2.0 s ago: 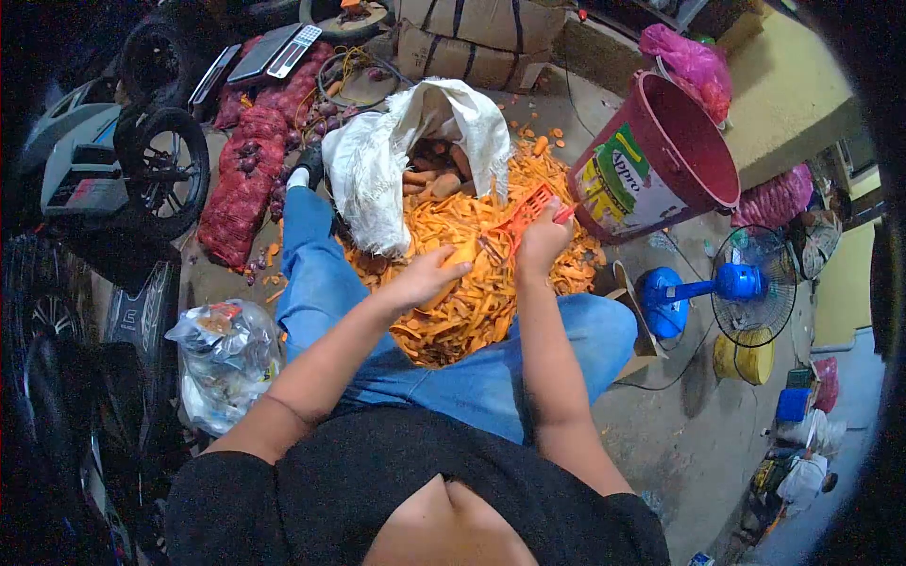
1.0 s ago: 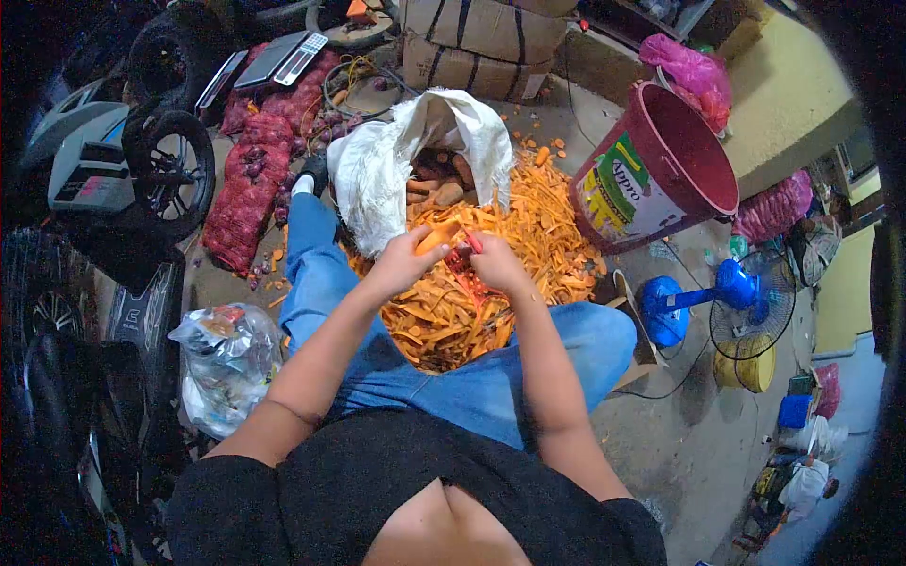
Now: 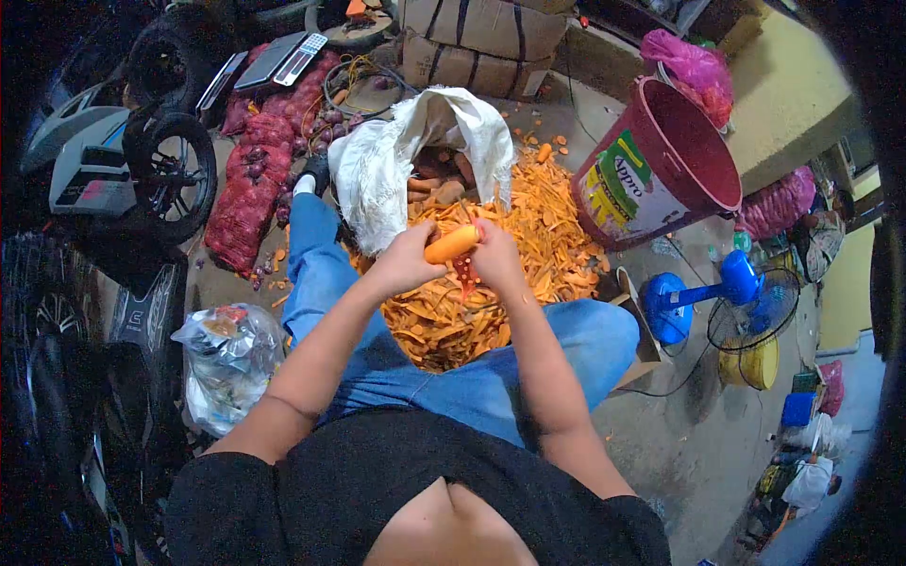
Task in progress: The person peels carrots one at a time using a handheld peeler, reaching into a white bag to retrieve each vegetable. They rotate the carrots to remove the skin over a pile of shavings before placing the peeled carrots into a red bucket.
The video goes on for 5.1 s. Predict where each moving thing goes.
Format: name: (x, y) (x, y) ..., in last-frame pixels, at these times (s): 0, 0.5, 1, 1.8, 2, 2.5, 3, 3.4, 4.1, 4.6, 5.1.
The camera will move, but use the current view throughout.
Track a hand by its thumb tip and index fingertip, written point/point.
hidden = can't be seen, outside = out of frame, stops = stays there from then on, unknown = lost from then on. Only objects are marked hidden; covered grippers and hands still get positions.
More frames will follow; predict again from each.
orange-red plastic peeler: (466, 273) (464, 269) (453, 273) (450, 295) (509, 249) (587, 203) (558, 187) (561, 185) (548, 194) (517, 204) (547, 190)
red-handled knife: (478, 232) (463, 231) (451, 240) (445, 245) (504, 220) (620, 180) (573, 170) (580, 167) (580, 170) (557, 172) (582, 174)
small peeled carrot: (452, 245) (433, 231) (419, 246) (429, 275) (493, 226) (658, 109) hidden hidden hidden hidden hidden
short thick carrot: (449, 192) (449, 192) (449, 192) (449, 192) (449, 192) (449, 192) (448, 187) (447, 183) (495, 243) (499, 247) (503, 254)
left hand: (442, 266)/(436, 236) (433, 256)/(429, 231) (420, 269)/(421, 246) (425, 288)/(424, 264) (435, 258)/(427, 234) (440, 224)/(434, 222) (466, 197)/(458, 183) (450, 193)/(444, 184) (487, 214)/(511, 227) (492, 215)/(515, 222) (496, 220)/(517, 234)
right hand: (470, 234)/(465, 232) (464, 241)/(474, 244) (452, 248)/(458, 251) (439, 267)/(446, 273) (505, 229)/(497, 233) (607, 166)/(605, 179) (564, 167)/(570, 172) (569, 162)/(575, 174) (559, 165)/(557, 185) (539, 171)/(531, 189) (565, 168)/(558, 183)

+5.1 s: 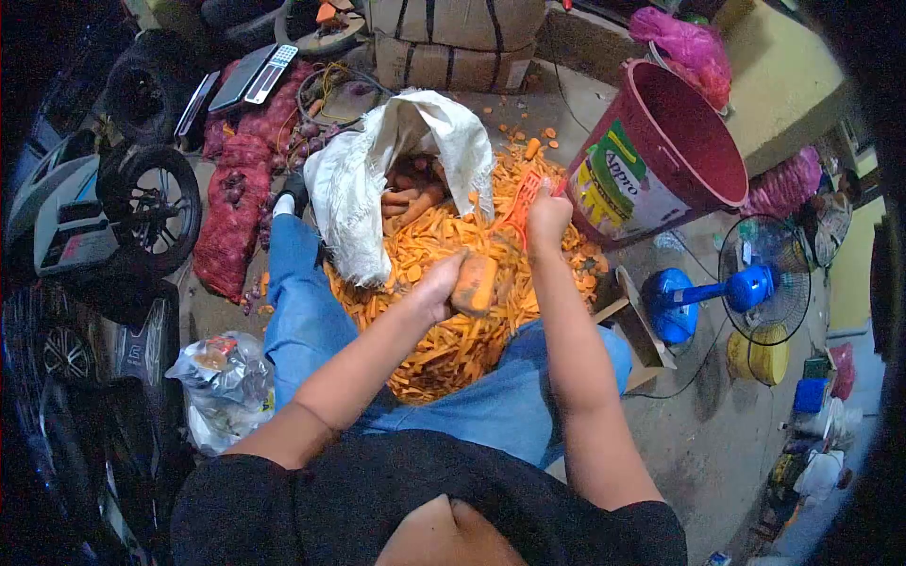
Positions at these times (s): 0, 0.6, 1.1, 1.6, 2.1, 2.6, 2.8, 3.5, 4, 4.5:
orange-red plastic peeler: (521, 207) (524, 201) (518, 203) (478, 227) (469, 232) (489, 212) (478, 223) (469, 231) (469, 233) (484, 218)
red-handled knife: (561, 184) (564, 182) (557, 185) (515, 187) (504, 201) (531, 186) (511, 184) (503, 197) (503, 199) (523, 192)
short thick carrot: (474, 283) (474, 279) (471, 283) (471, 268) (464, 270) (473, 268) (473, 267) (466, 273) (465, 270) (466, 265)
right hand: (540, 179)/(534, 196) (543, 176)/(540, 187) (538, 180)/(531, 191) (503, 190)/(501, 204) (496, 192)/(494, 203) (519, 178)/(513, 186) (498, 188)/(498, 201) (496, 190)/(496, 201) (499, 193)/(494, 204) (516, 179)/(511, 190)

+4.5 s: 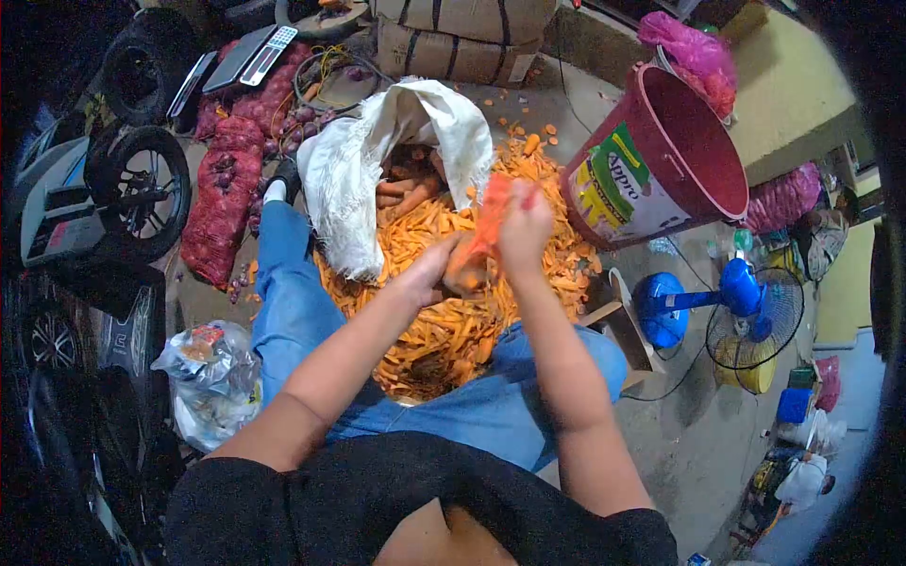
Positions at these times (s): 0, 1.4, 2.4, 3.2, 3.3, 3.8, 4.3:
orange-red plastic peeler: (488, 219) (505, 210) (467, 233) (520, 202) (548, 196) (530, 200) (482, 221)
red-handled knife: (531, 195) (543, 187) (503, 203) (559, 187) (584, 189) (565, 186) (516, 194)
short thick carrot: (466, 266) (472, 276) (463, 271) (470, 282) (473, 288) (471, 287) (466, 266)
left hand: (466, 233)/(487, 250) (472, 241)/(490, 257) (460, 233)/(480, 244) (472, 245)/(490, 264) (478, 251)/(494, 271) (472, 244)/(490, 266) (461, 234)/(483, 244)
right hand: (524, 181)/(517, 191) (531, 180)/(528, 198) (507, 191)/(505, 203) (541, 180)/(539, 189) (564, 178)/(560, 188) (551, 177)/(544, 190) (512, 192)/(515, 194)

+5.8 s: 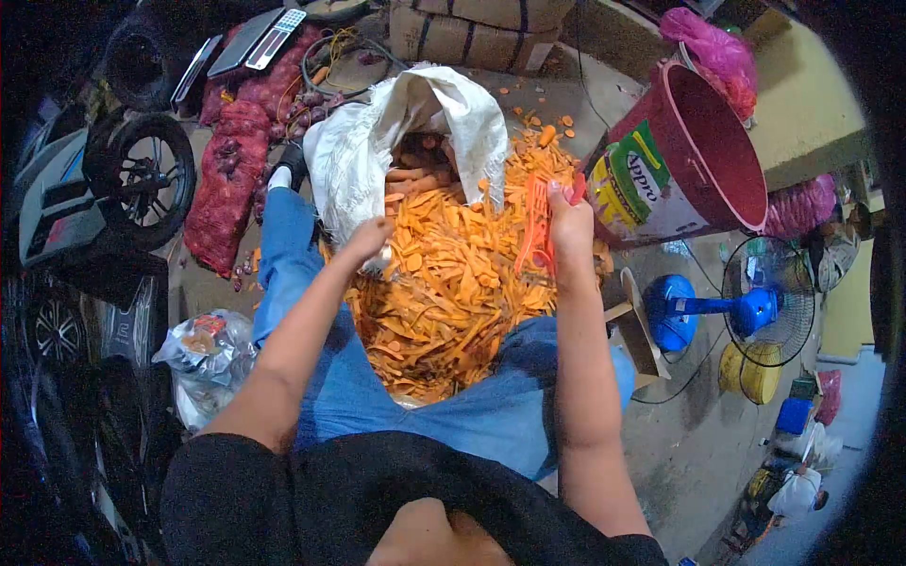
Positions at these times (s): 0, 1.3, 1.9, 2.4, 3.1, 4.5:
orange-red plastic peeler: (535, 224) (489, 232) (473, 229) (451, 217) (453, 186) (472, 189)
red-handled knife: (580, 181) (486, 186) (450, 194) (440, 179) (474, 142) (487, 153)
short thick carrot: hidden (400, 198) (424, 179) (400, 171) (398, 164) (411, 148)
left hand: (393, 229)/(393, 232) (401, 214)/(415, 186) (421, 210)/(433, 176) (397, 198)/(408, 170) (400, 138)/(416, 152) (425, 163)/(421, 141)
right hand: (555, 180)/(551, 205) (488, 207)/(487, 206) (459, 204)/(470, 200) (435, 184)/(454, 182) (459, 152)/(455, 161) (475, 156)/(472, 160)

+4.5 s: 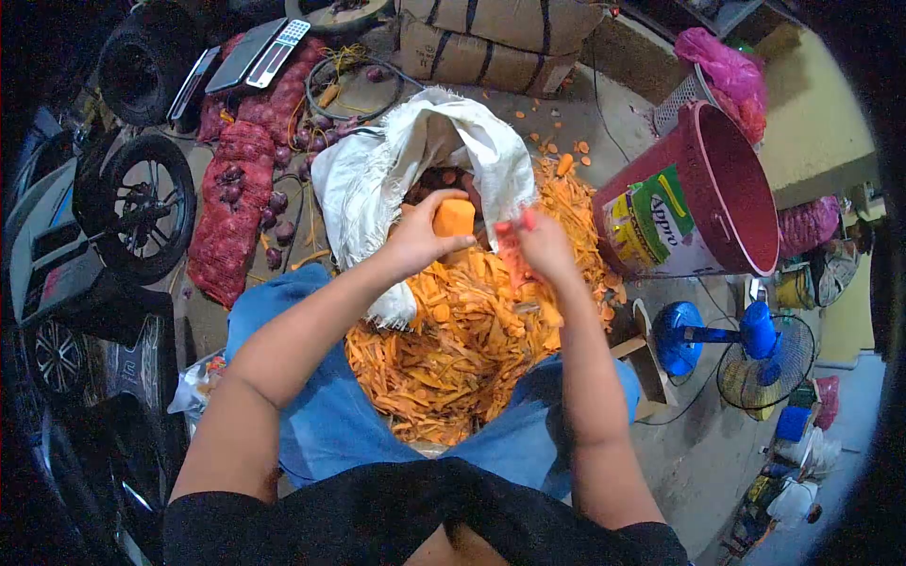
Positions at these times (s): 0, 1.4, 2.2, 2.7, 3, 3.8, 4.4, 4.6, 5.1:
orange-red plastic peeler: (511, 255) (484, 278) (515, 290) (486, 300) (514, 298) (621, 237) (584, 223) (584, 224) (591, 231)
red-handled knife: (527, 216) (485, 236) (520, 229) (517, 230) (519, 235) (678, 214) (635, 186) (630, 188) (633, 194)
short thick carrot: (454, 221) (462, 217) (490, 277) (469, 269) (488, 275) hidden hidden hidden hidden
long tapered carrot: hidden hidden hidden hidden hidden (427, 213) (427, 210) (427, 212) (474, 217)
left hand: (473, 243)/(463, 210) (467, 247)/(459, 212) (491, 310)/(505, 257) (455, 283)/(468, 242) (472, 258)/(471, 205) (443, 238)/(440, 227) (429, 218)/(423, 212) (424, 215)/(419, 210) (484, 189)/(489, 184)
right hand: (515, 220)/(510, 222) (488, 258)/(498, 252) (510, 248)/(509, 253) (489, 246)/(479, 247) (500, 261)/(498, 266) (648, 207)/(636, 200) (606, 188)/(599, 192) stops

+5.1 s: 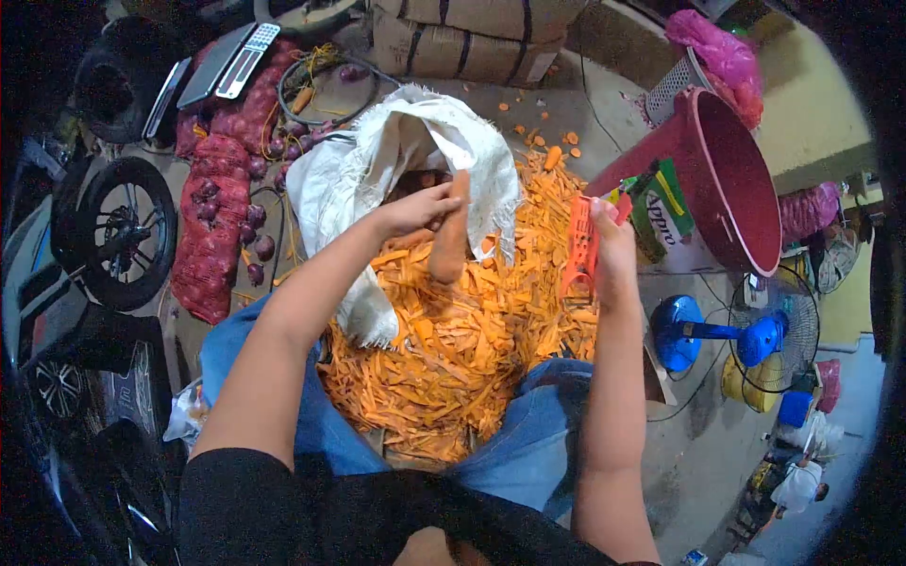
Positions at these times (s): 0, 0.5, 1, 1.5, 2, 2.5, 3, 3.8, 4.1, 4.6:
orange-red plastic peeler: (579, 246) (534, 264) (484, 278) (544, 238) (589, 233) (568, 229) (509, 254) (573, 237) (485, 263) (461, 276)
red-handled knife: (627, 202) (589, 238) (556, 238) (602, 222) (636, 233) (614, 224) (561, 230) (629, 228) (539, 237) (529, 245)
long tapered carrot: (450, 231) (426, 304) (452, 297) (447, 301) (467, 334) (471, 344) (461, 332) (454, 306) (454, 323) (448, 310)
left hand: (459, 200)/(466, 193) (427, 261)/(448, 275) (450, 261)/(490, 270) (450, 263)/(480, 281) (471, 300)/(493, 320) (479, 310)/(494, 322) (471, 287)/(492, 307) (464, 276)/(486, 291) (464, 279)/(487, 290) (454, 254)/(480, 267)
right hand: (596, 202)/(589, 206) (560, 221)/(542, 216) (520, 231)/(502, 244) (575, 208)/(556, 217) (614, 211)/(597, 222) (590, 204)/(576, 212) (550, 218)/(543, 227) (599, 216)/(589, 217) (537, 222)/(528, 229) (513, 231)/(500, 243)

